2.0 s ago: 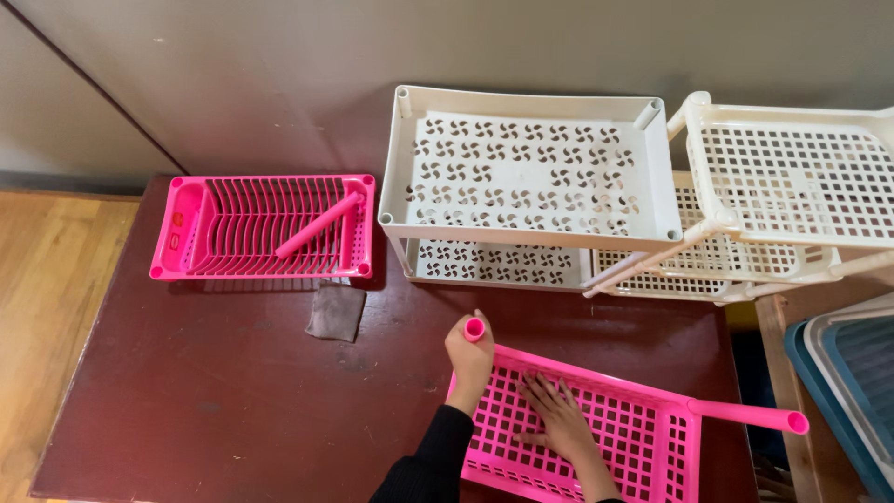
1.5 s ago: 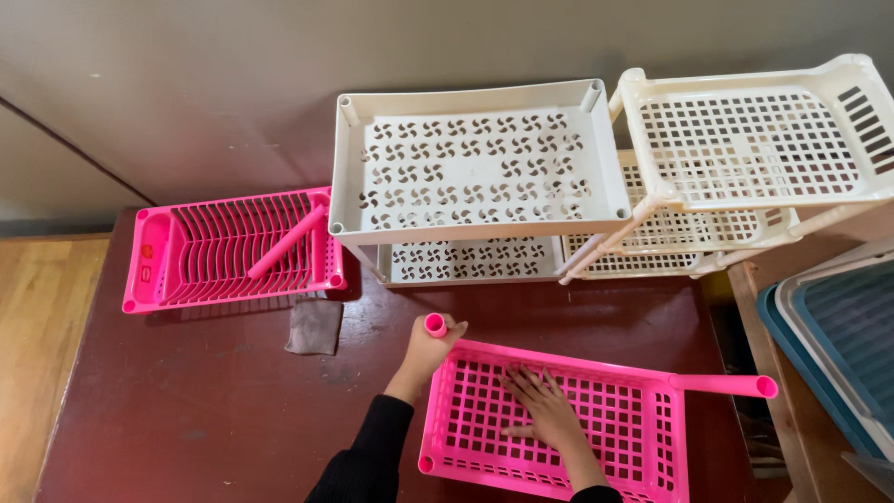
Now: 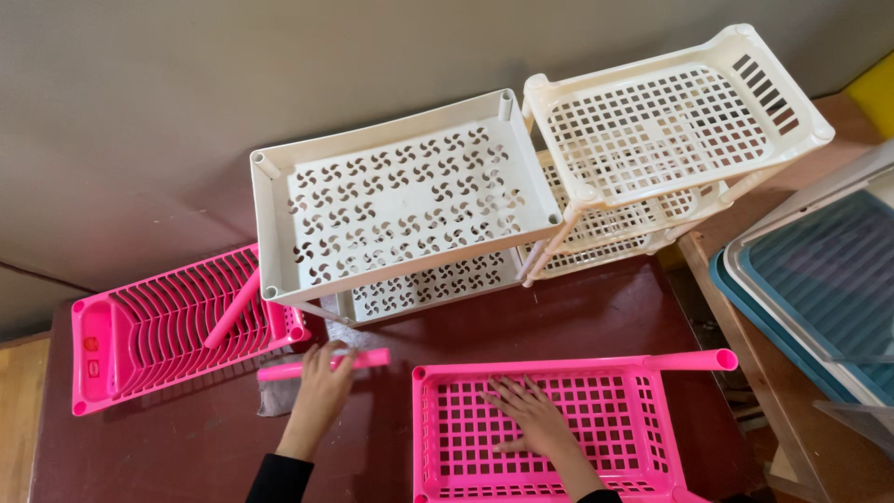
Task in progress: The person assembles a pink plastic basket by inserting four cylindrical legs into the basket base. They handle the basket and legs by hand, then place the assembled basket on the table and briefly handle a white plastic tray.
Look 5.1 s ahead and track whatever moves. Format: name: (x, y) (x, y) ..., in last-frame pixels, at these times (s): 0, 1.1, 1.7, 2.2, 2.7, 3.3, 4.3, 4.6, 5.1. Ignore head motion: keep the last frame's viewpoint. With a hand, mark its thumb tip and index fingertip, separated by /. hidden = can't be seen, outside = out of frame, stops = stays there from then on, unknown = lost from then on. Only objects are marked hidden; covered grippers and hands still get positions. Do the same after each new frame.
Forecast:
pink lattice basket base: (545, 433) (510, 426) (503, 420) (456, 400) (442, 396) (440, 397) (442, 397) (440, 399) (446, 407)
pink plastic tube leg: (324, 365) (202, 305) stops
pink plastic tube leg: (693, 497) (693, 497) (693, 497) (693, 497) (635, 458) (646, 456) (636, 461) (639, 457) (651, 443)
left hand: (347, 371)/(351, 348) (270, 338)/(252, 314) (391, 408)/(405, 366) (349, 396)/(360, 358) (492, 415)/(473, 376) (500, 434)/(477, 380) (503, 430)/(477, 378) (502, 432)/(476, 378) (544, 404)/(543, 358)
right hand: (490, 454)/(481, 390) (441, 436)/(447, 387) (472, 417)/(484, 374) (564, 449)/(572, 443) (594, 418)/(598, 426) (589, 422)/(601, 448) (579, 422)/(600, 453) (589, 411)/(599, 446) (589, 413)/(608, 438)

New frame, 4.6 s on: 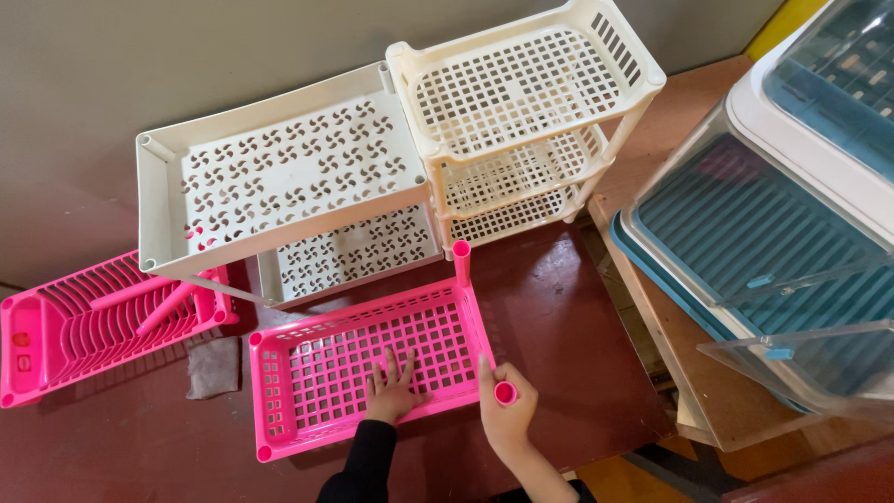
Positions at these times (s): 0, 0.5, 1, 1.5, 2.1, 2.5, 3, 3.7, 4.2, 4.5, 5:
pink lattice basket base: (374, 370) (374, 375) (378, 366) (376, 376) (379, 367) (379, 368) (378, 374) (377, 389) (378, 380) stops
pink plastic tube leg: (504, 391) (518, 378) (524, 376) (517, 376) (515, 383) (521, 383) (524, 388) (509, 388) (496, 394) (507, 371) (450, 359)
left hand: (435, 397)/(411, 349) (471, 366)/(469, 323) (497, 363)/(503, 330) (489, 402)/(501, 334) (479, 395)/(511, 337) (471, 401)/(509, 339) (475, 403)/(514, 339) (492, 395)/(507, 341) (488, 380)/(501, 345) (488, 408)/(489, 361) (402, 358)/(412, 356)
right hand: (485, 361)/(494, 393) (487, 363)/(505, 385) (490, 358)/(504, 381) (497, 345)/(503, 372) (500, 351)/(500, 376) (484, 371)/(507, 390) (504, 355)/(509, 383) (489, 358)/(506, 385) (452, 395)/(473, 413) (525, 369)/(521, 349) (491, 340)/(490, 340)

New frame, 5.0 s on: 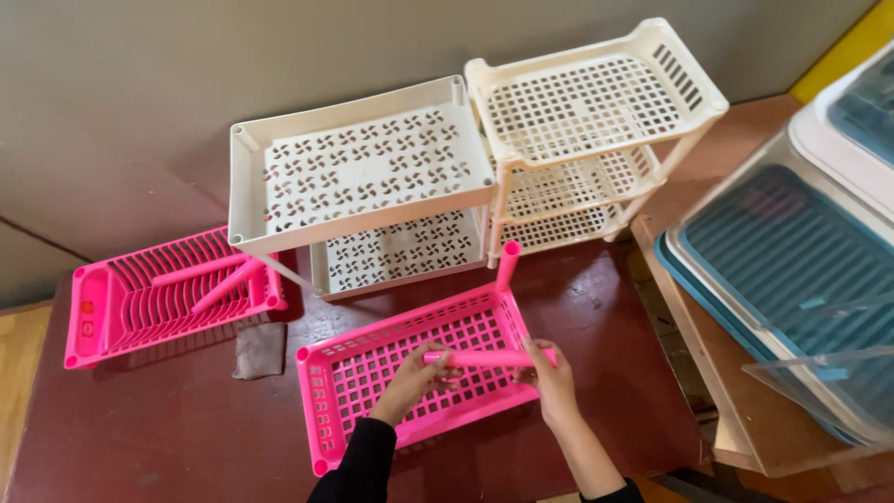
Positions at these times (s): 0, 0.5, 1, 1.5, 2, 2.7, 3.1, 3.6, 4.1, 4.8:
pink lattice basket base: (419, 377) (419, 377) (419, 377) (419, 377) (419, 377) (419, 377) (419, 377) (427, 370) (431, 379) (437, 381)
pink plastic tube leg: (490, 359) (378, 357) (316, 344) (273, 332) (259, 312) (239, 298) stops
pink plastic tube leg: (507, 267) (507, 267) (507, 267) (507, 267) (507, 267) (507, 267) (507, 267) (507, 267) (507, 267) (537, 283)
left hand: (443, 354)/(451, 354) (325, 346)/(335, 345) (255, 341)/(272, 331) (216, 347)/(211, 332) (207, 347)/(209, 329) (242, 347)/(226, 325) (338, 364)/(340, 339) (418, 374)/(416, 336) (446, 368)/(428, 315) (448, 375)/(430, 319)
right hand: (530, 344)/(528, 346) (430, 369)/(432, 362) (370, 349)/(371, 349) (325, 330)/(325, 335) (303, 312)/(306, 316) (337, 345)/(338, 332) (442, 360)/(452, 351) (498, 372)/(517, 338) (515, 328)/(571, 302) (520, 274)/(526, 289)

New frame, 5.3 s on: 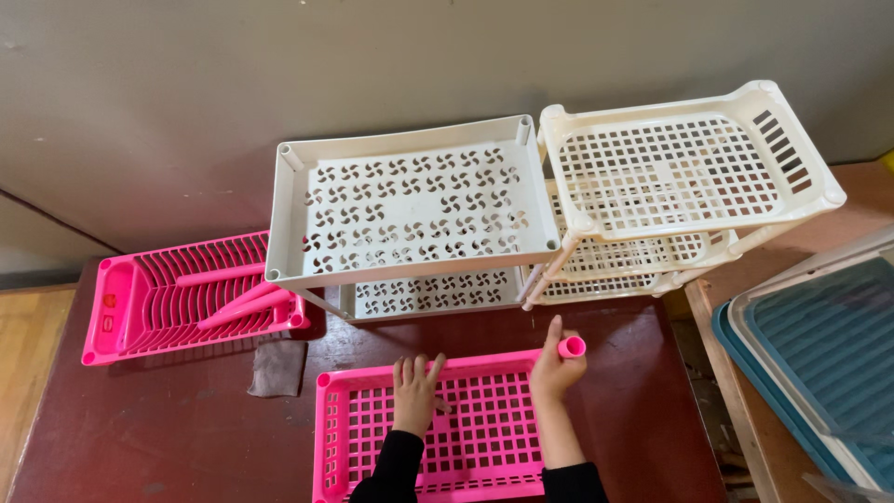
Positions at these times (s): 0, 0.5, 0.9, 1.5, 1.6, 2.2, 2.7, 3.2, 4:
left hand: (450, 411)/(439, 354) (451, 412)/(439, 353) (448, 410)/(438, 352) (449, 409)/(439, 352) (449, 411)/(439, 352) (450, 409)/(443, 352) (450, 409)/(443, 352) (455, 407)/(458, 353) (455, 403)/(458, 359)
right hand: (557, 320)/(549, 340) (550, 322)/(549, 345) (558, 320)/(549, 343) (558, 320)/(549, 346) (559, 321)/(550, 346) (567, 322)/(557, 346) (544, 331)/(555, 354) (580, 327)/(577, 348) (573, 331)/(573, 356)

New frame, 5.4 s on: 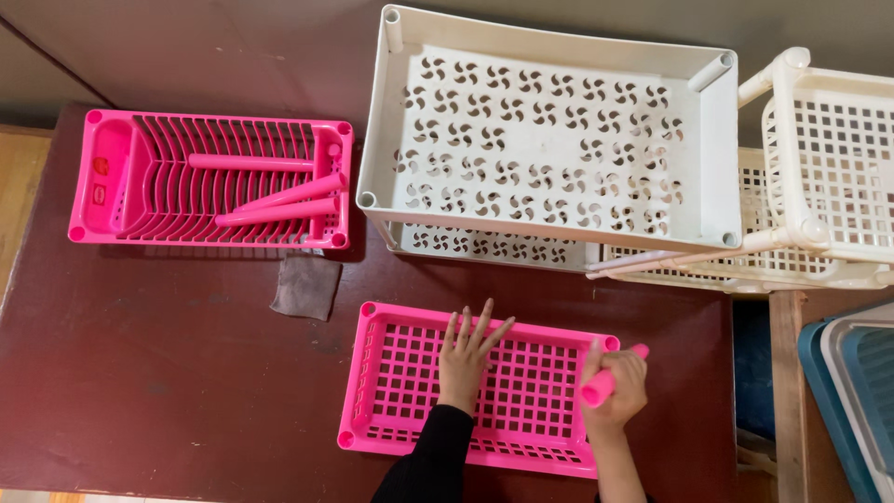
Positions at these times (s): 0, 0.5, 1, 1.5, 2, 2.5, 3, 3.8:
pink lattice basket base: (481, 386) (481, 388) (477, 392) (379, 391) (257, 348) (234, 344) (227, 343) (246, 335)
pink plastic tube leg: (615, 376) (605, 390) (606, 405) (508, 408) (383, 389) (353, 376) (313, 390) (244, 263)
left hand: (491, 360)/(513, 318) (488, 362)/(512, 320) (454, 343)/(508, 324) (360, 330)/(385, 307) (247, 290)/(267, 270) (225, 302)/(227, 277) (270, 393)/(282, 363) (202, 280)/(207, 254)
right hand: (595, 348)/(595, 368) (650, 383)/(620, 368) (648, 384)/(619, 395) (546, 387)/(523, 397) (414, 365)/(391, 381) (368, 355)/(357, 375) (291, 395)/(303, 383) (278, 427)/(298, 394)

